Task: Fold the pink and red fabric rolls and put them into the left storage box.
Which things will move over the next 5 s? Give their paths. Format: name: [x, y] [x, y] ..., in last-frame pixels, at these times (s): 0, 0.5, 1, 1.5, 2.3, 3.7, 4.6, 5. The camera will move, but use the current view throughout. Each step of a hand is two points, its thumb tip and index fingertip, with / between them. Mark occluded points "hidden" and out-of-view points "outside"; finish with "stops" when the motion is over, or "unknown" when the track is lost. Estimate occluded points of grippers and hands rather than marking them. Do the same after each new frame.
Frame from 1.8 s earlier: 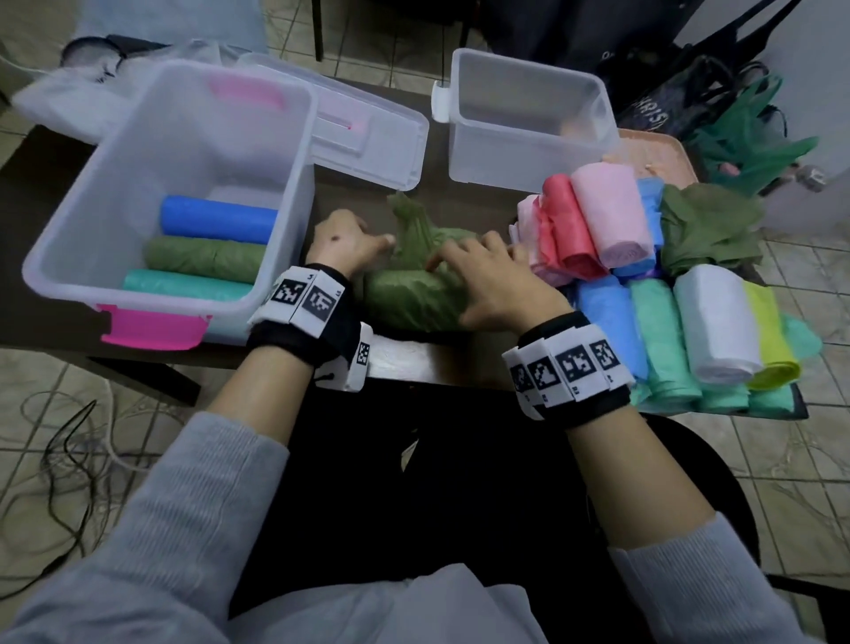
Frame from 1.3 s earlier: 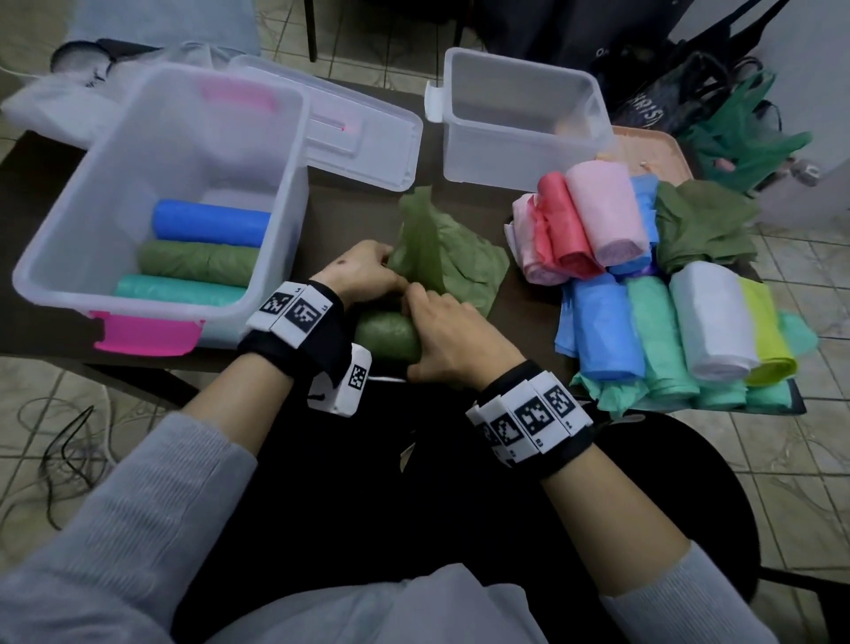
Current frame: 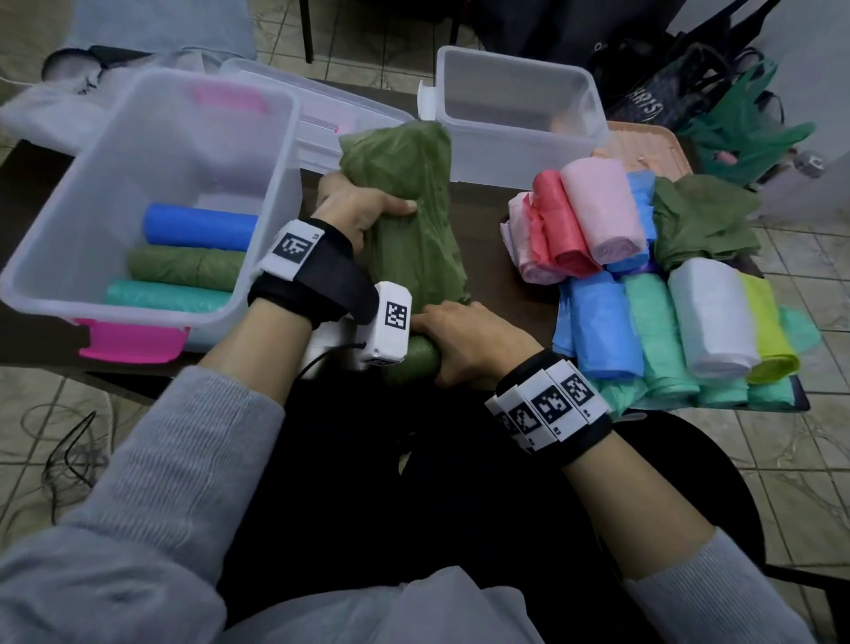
olive green fabric roll: [412, 272] [410, 293] [412, 299] [409, 305] [414, 291] [420, 289] [417, 295] [423, 310]
left hand: [426, 203]/[376, 185] [421, 273]/[406, 230] [455, 307]/[446, 237] [453, 300]/[445, 237] [377, 308]/[410, 296] [424, 324]/[419, 307] [414, 343]/[408, 292] [416, 314]/[412, 303]
right hand: [431, 373]/[400, 334] [430, 380]/[404, 338] [424, 385]/[402, 345] [408, 404]/[390, 333] [406, 341]/[412, 312] [443, 334]/[433, 290] [422, 341]/[419, 303] [427, 335]/[429, 302]

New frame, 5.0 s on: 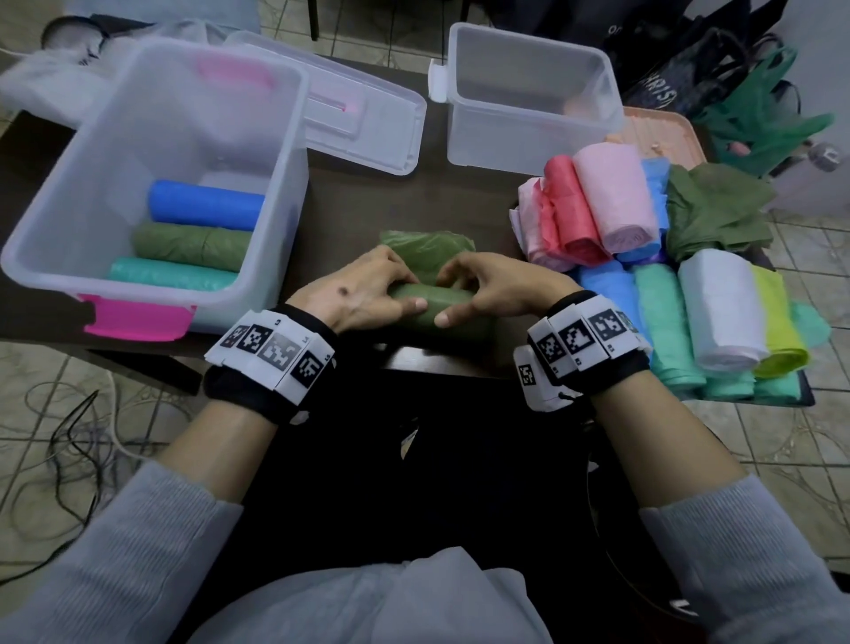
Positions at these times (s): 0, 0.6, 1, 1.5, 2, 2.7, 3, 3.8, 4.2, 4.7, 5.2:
olive green fabric roll: [430, 295] [433, 283] [428, 272] [409, 279] [416, 288] [370, 209] [222, 29] [190, 133] [206, 146] [214, 173] [214, 173]
clear storage box with pink latches: [169, 187] [169, 187] [169, 187] [169, 187] [169, 187] [199, 192] [181, 188] [154, 170] [156, 166] [150, 167] [172, 181]
left hand: [423, 299]/[419, 288] [426, 292]/[427, 257] [425, 261]/[414, 242] [416, 283]/[414, 255] [418, 285]/[412, 247] [32, 172]/[50, 191] [35, 165]/[80, 225] [6, 214]/[56, 228] [13, 204]/[62, 219] [13, 194]/[58, 209] [41, 164]/[85, 214]
right hand: [434, 320]/[436, 287] [439, 279]/[450, 263] [433, 303]/[435, 249] [395, 329]/[415, 263] [398, 319]/[425, 277] [357, 186]/[368, 214] [199, 13]/[252, 27] [167, 153]/[214, 114] [181, 123]/[214, 116] [164, 95]/[167, 98] [292, 120]/[288, 105]

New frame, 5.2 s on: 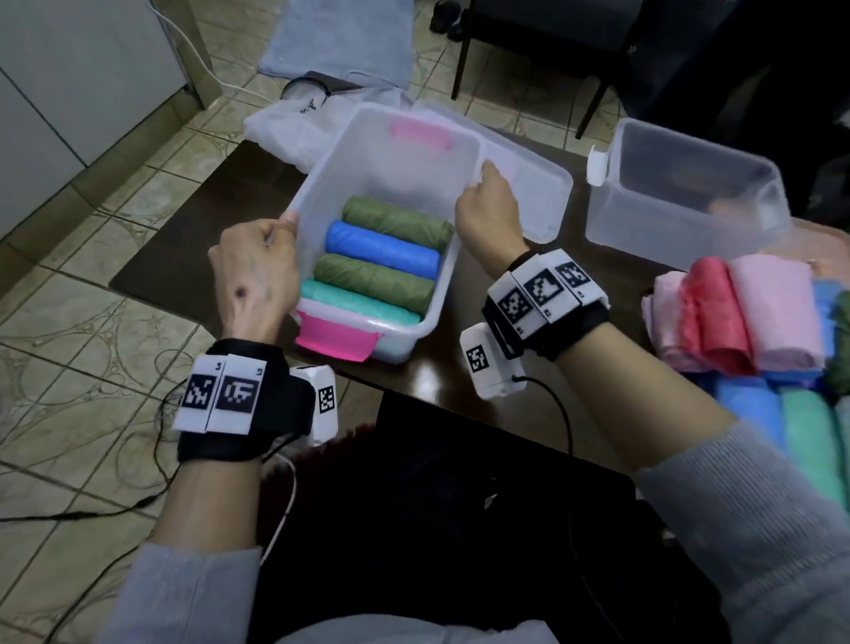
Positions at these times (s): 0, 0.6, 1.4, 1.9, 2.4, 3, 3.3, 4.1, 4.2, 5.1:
pink fabric roll: [777, 312] [777, 312] [773, 293] [794, 292] [631, 309] [589, 332] [594, 325] [554, 303] [563, 308] [546, 343]
left hand: [291, 201]/[299, 241] [336, 175]/[321, 146] [558, 363]/[536, 319] [557, 364]/[537, 319] [552, 373]/[531, 316] [546, 352]/[564, 298] [546, 325]/[556, 302] [552, 217]/[528, 223] [557, 200]/[539, 195] [557, 335]/[572, 295]
right hand: [474, 190]/[469, 175] [480, 191]/[495, 180] [750, 292]/[821, 290] [750, 279]/[800, 295] [613, 286]/[632, 289] [634, 269]/[618, 304] [646, 276]/[624, 306] [545, 382]/[521, 343] [544, 395]/[530, 356] [554, 416]/[519, 367]

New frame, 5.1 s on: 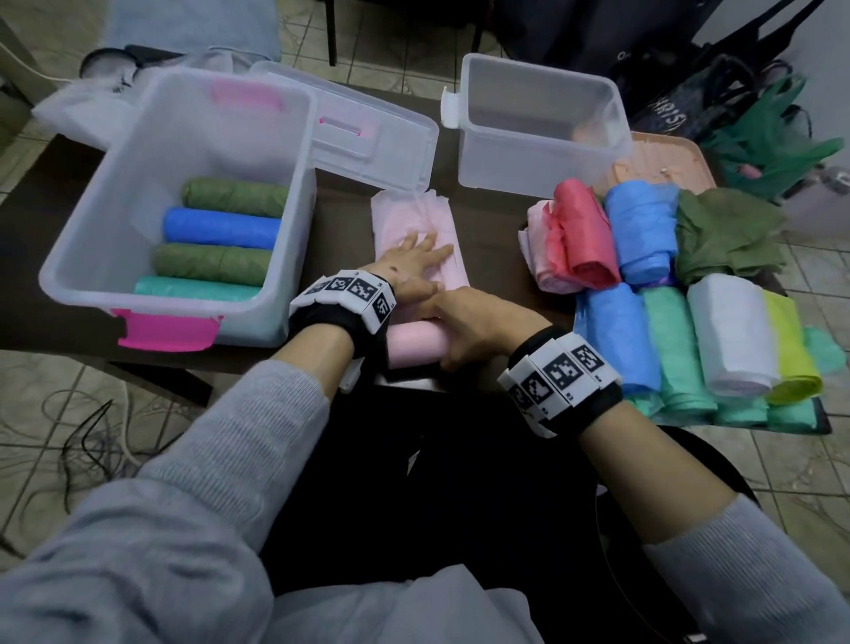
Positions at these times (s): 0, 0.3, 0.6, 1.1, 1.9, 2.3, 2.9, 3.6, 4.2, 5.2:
pink fabric roll: [418, 292] [419, 292] [418, 286] [420, 285] [429, 293] [418, 285] [425, 280] [429, 291] [430, 279] [427, 294]
left hand: [440, 283]/[449, 241] [434, 258]/[426, 204] [429, 280]/[428, 290] [423, 317]/[429, 299] [422, 292]/[420, 295] [421, 284]/[414, 287] [424, 301]/[421, 277] [430, 283]/[430, 283] [422, 249]/[415, 254] [414, 262]/[411, 267]
right hand: [442, 362]/[405, 323] [434, 374]/[428, 319] [428, 368]/[440, 326] [423, 342]/[430, 289] [429, 314]/[434, 301] [434, 308]/[427, 287] [428, 307]/[425, 282] [437, 305]/[443, 269] [434, 310]/[435, 265] [403, 317]/[435, 288]

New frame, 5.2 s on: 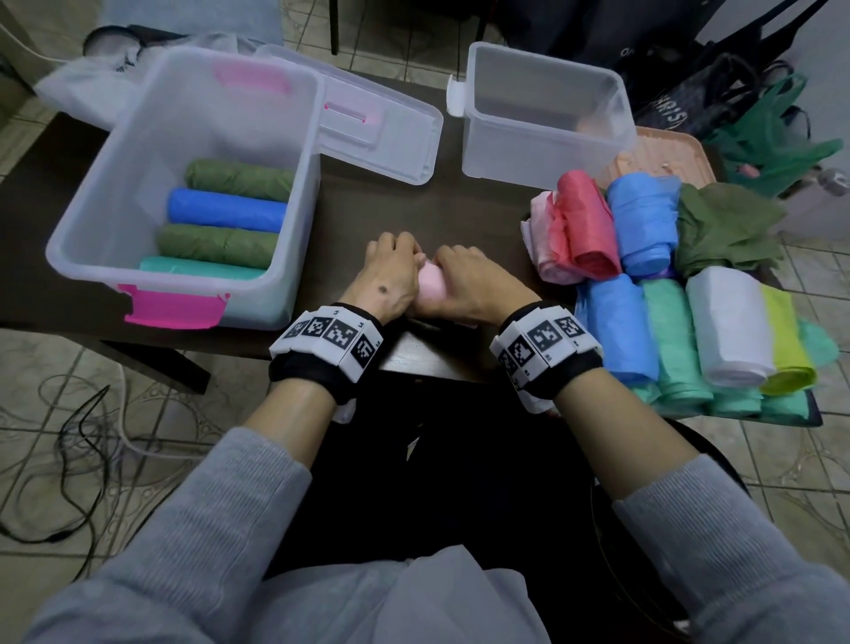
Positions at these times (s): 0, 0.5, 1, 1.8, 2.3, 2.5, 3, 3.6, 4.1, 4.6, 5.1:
clear storage box with pink latches: [199, 189] [199, 189] [218, 193] [242, 173] [249, 173] [250, 173] [237, 173] [241, 173] [203, 188] [207, 194] [207, 194]
pink fabric roll: [430, 281] [424, 265] [347, 173] [231, 60] [262, 92] [269, 94] [265, 107] [253, 148] stops
red fabric roll: [583, 224] [583, 224] [583, 224] [583, 224] [583, 224] [583, 224] [583, 224] [583, 224] [583, 224] [583, 224] [574, 191]
left hand: [418, 248]/[414, 255] [389, 150]/[405, 133] [85, 187]/[80, 213] [77, 193]/[109, 210] [99, 179]/[128, 201] [105, 180]/[129, 199] [100, 184]/[123, 204] [93, 179]/[119, 194] [64, 189]/[93, 211] [96, 188]/[56, 180] [479, 263]/[442, 210]
right hand: [406, 303]/[438, 275] [408, 267]/[437, 259] [343, 148]/[354, 190] [257, 87]/[281, 26] [296, 109]/[308, 63] [303, 115]/[320, 72] [312, 133]/[315, 110] [348, 82]/[334, 12] [293, 124]/[285, 142] [312, 129]/[311, 145] [571, 188]/[594, 165]

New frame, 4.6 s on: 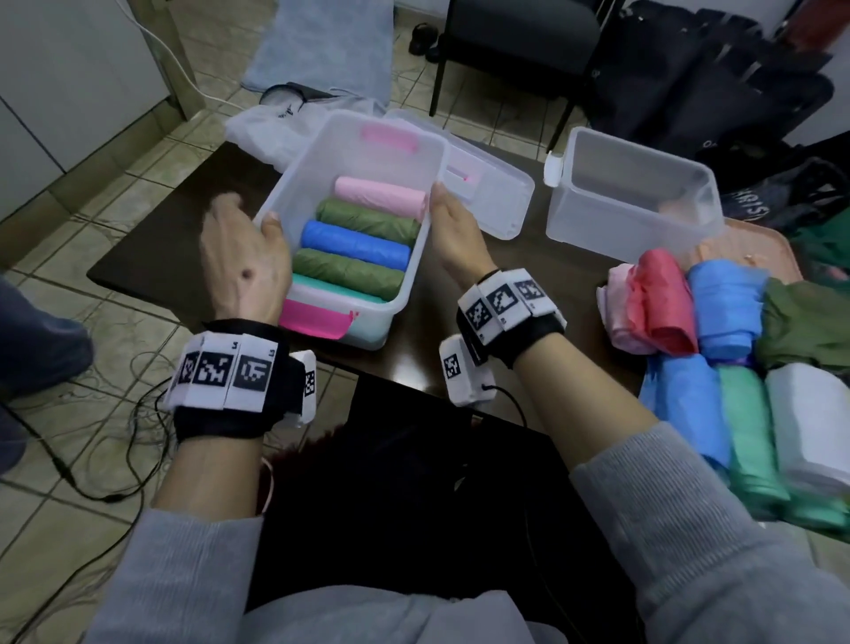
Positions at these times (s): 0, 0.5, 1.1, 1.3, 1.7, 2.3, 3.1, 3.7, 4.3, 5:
red fabric roll: [661, 301] [672, 270] [681, 279] [673, 271] [571, 293] [541, 301] [537, 299] [551, 303] [546, 304] [534, 321]
left hand: [268, 209]/[238, 198] [560, 320]/[531, 266] [545, 366]/[517, 305] [544, 367]/[517, 306] [542, 374]/[516, 304] [532, 314]/[510, 309] [528, 254]/[476, 238] [535, 284]/[531, 269] [537, 267]/[515, 248] [526, 335]/[530, 281]
right hand: [436, 184]/[426, 195] [658, 265]/[682, 248] [685, 300]/[698, 294] [683, 292]/[694, 282] [572, 305]/[583, 299] [560, 301]/[546, 293] [529, 354]/[518, 323] [514, 398]/[490, 342] [524, 400]/[488, 359] [526, 400]/[491, 361]

